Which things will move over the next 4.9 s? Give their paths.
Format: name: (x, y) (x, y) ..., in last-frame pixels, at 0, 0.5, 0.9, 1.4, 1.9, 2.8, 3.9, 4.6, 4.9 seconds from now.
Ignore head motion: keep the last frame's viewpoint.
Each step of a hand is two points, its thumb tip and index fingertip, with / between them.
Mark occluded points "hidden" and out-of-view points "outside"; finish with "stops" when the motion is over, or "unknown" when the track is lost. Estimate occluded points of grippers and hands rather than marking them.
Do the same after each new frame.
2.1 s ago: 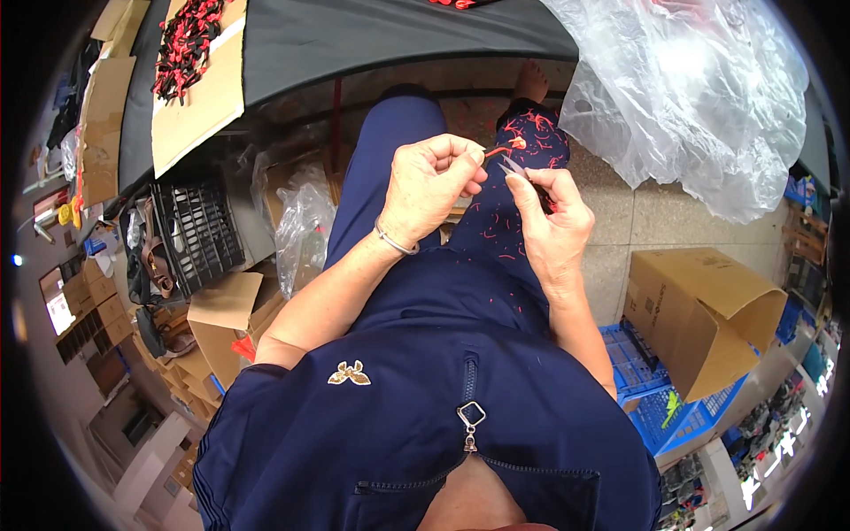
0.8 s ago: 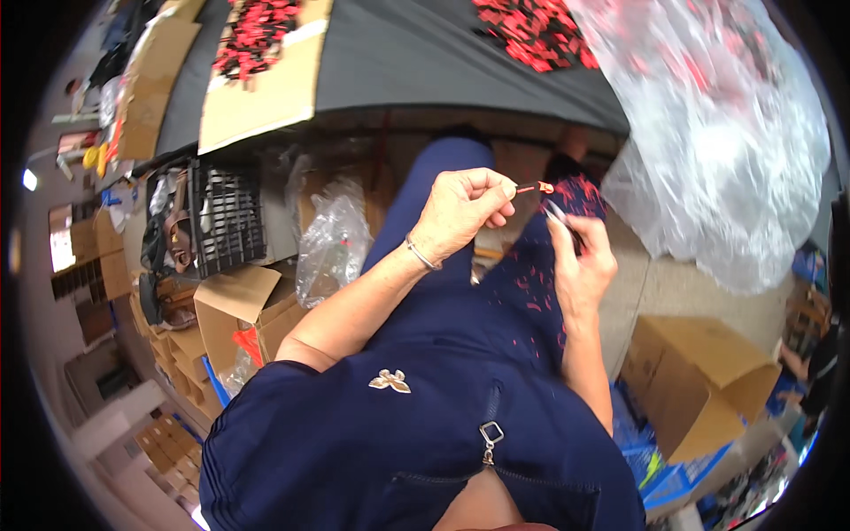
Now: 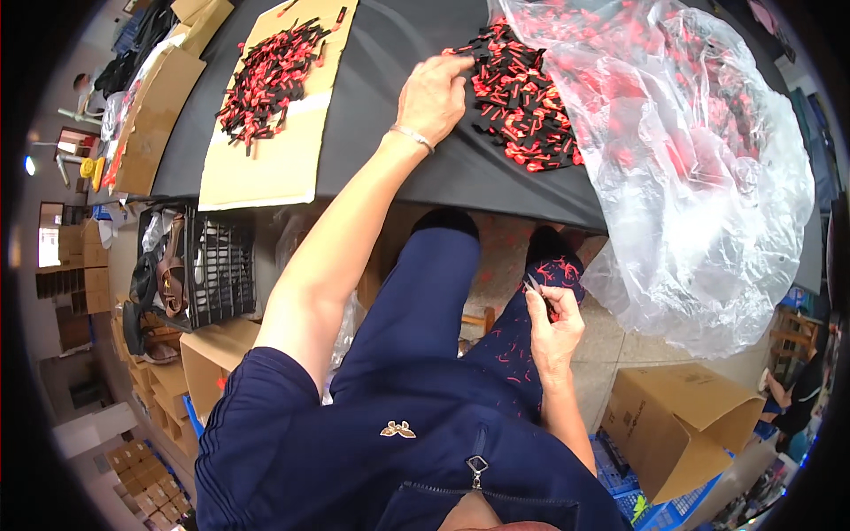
small thread snips: (538, 289) (542, 292) (549, 282) (551, 297) (543, 316) (548, 297) (540, 316) (550, 311) (576, 312)
red and black zipper pull: (458, 50) (457, 93) (493, 201) (524, 302) (524, 307) (528, 311) hidden (531, 317) (527, 314)
left hand: (456, 77)/(464, 55) (446, 96)/(446, 92) (472, 203)/(481, 206) (516, 303)/(519, 297) (512, 306)/(518, 303) (513, 315)/(522, 303) unknown
right hand: (530, 295)/(538, 292) (535, 296)/(543, 294) (542, 289)/(549, 283) (530, 301)/(532, 295) (532, 321)/(550, 318) (534, 298)/(545, 287) (532, 323)/(550, 320) (534, 315)/(530, 320) (555, 317)/(549, 323)

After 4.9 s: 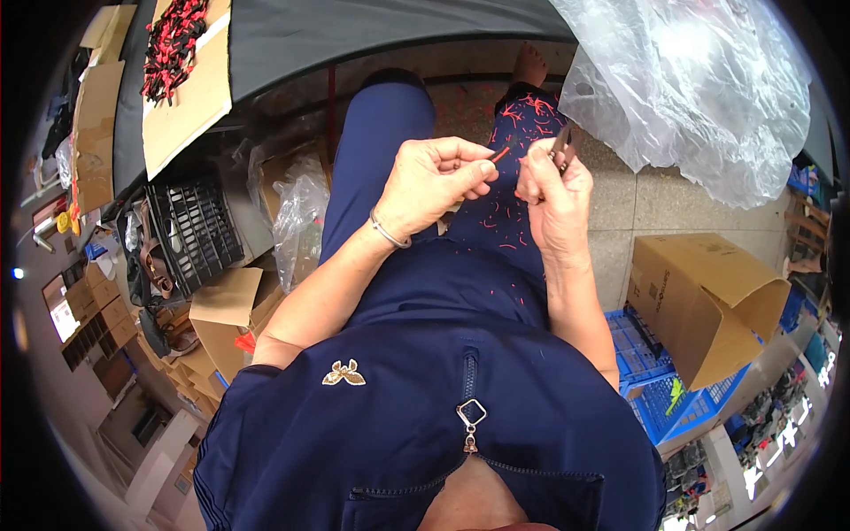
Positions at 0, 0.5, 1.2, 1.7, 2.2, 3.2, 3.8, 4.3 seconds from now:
small thread snips: (562, 143) (514, 154) (513, 128) (522, 131) (508, 113) (516, 143) (501, 148) (508, 130)
red and black zipper pull: hidden hidden outside outside (378, 2) (477, 121) (481, 129) (489, 152)
left hand: (488, 165)/(490, 158) (471, 150)/(480, 145) outside outside (360, 20)/(371, 25) (456, 138)/(465, 139) (463, 143)/(472, 144) (475, 160)/(479, 149)
right hand: (536, 152)/(531, 162) (509, 158)/(525, 154) (504, 134)/(511, 127) (516, 137)/(522, 130) (498, 120)/(507, 112) (501, 146)/(517, 126) (493, 153)/(514, 149) (495, 134)/(506, 123)

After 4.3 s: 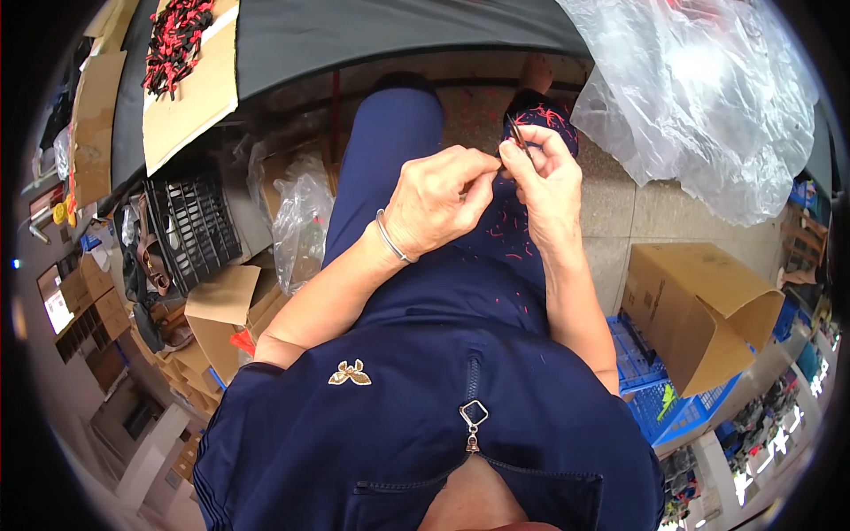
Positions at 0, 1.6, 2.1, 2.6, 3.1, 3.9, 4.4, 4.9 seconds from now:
small thread snips: (519, 142) (539, 154) (532, 138) (542, 129) (533, 136) (544, 133) (529, 153) (523, 158)
red and black zipper pull: (502, 165) (382, 49) hidden hidden hidden hidden hidden hidden
red and black zipper pull: hidden outside outside outside (506, 110) (506, 133) (492, 137) (500, 146)
left hand: (486, 171)/(490, 160) (361, 85)/(367, 73) outside outside (478, 127)/(485, 128) (480, 143)/(487, 137) (469, 153)/(475, 145) (475, 151)/(483, 153)
right hand: (507, 146)/(517, 134) (527, 160)/(537, 155) (522, 147)/(529, 140) (535, 135)/(543, 129) (518, 141)/(550, 125) (529, 141)/(544, 129) (511, 151)/(527, 131) (515, 166)/(537, 157)

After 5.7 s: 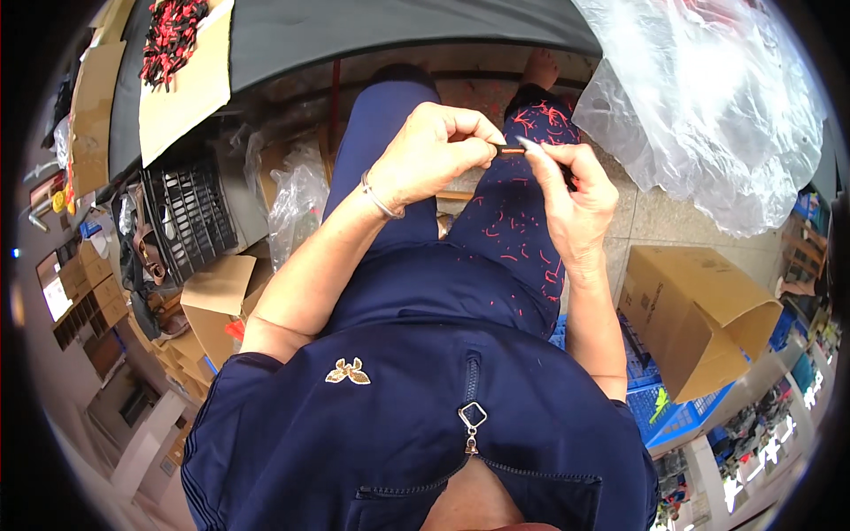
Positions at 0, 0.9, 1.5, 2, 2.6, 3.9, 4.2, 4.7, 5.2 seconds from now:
small thread snips: (537, 150) (539, 149) (516, 173) (545, 160) (535, 151) (527, 107) (527, 110) stops
red and black zipper pull: (510, 150) (511, 167) (507, 147) (326, 20) hidden hidden hidden hidden hidden
left hand: (490, 151)/(498, 154) (491, 179)/(493, 180) (484, 167)/(489, 167) (298, 57)/(315, 41) outside (478, 97)/(482, 91) (477, 101)/(479, 96) (478, 105)/(480, 100) (484, 103)/(485, 103)
right hand: (525, 157)/(544, 148) (518, 155)/(540, 130) (510, 178)/(530, 174) (530, 168)/(543, 158) (525, 156)/(538, 149) (511, 118)/(538, 112) stops

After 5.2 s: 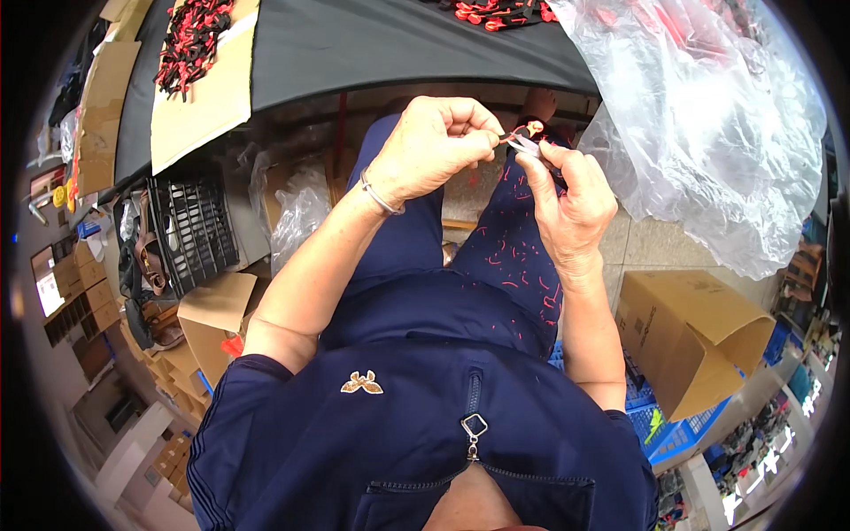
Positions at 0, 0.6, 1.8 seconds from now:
small thread snips: (530, 149) (529, 151) (542, 169)
red and black zipper pull: (519, 131) (521, 138) (533, 154)
left hand: (497, 140)/(497, 140) (500, 144)/(498, 145) (510, 162)/(512, 163)

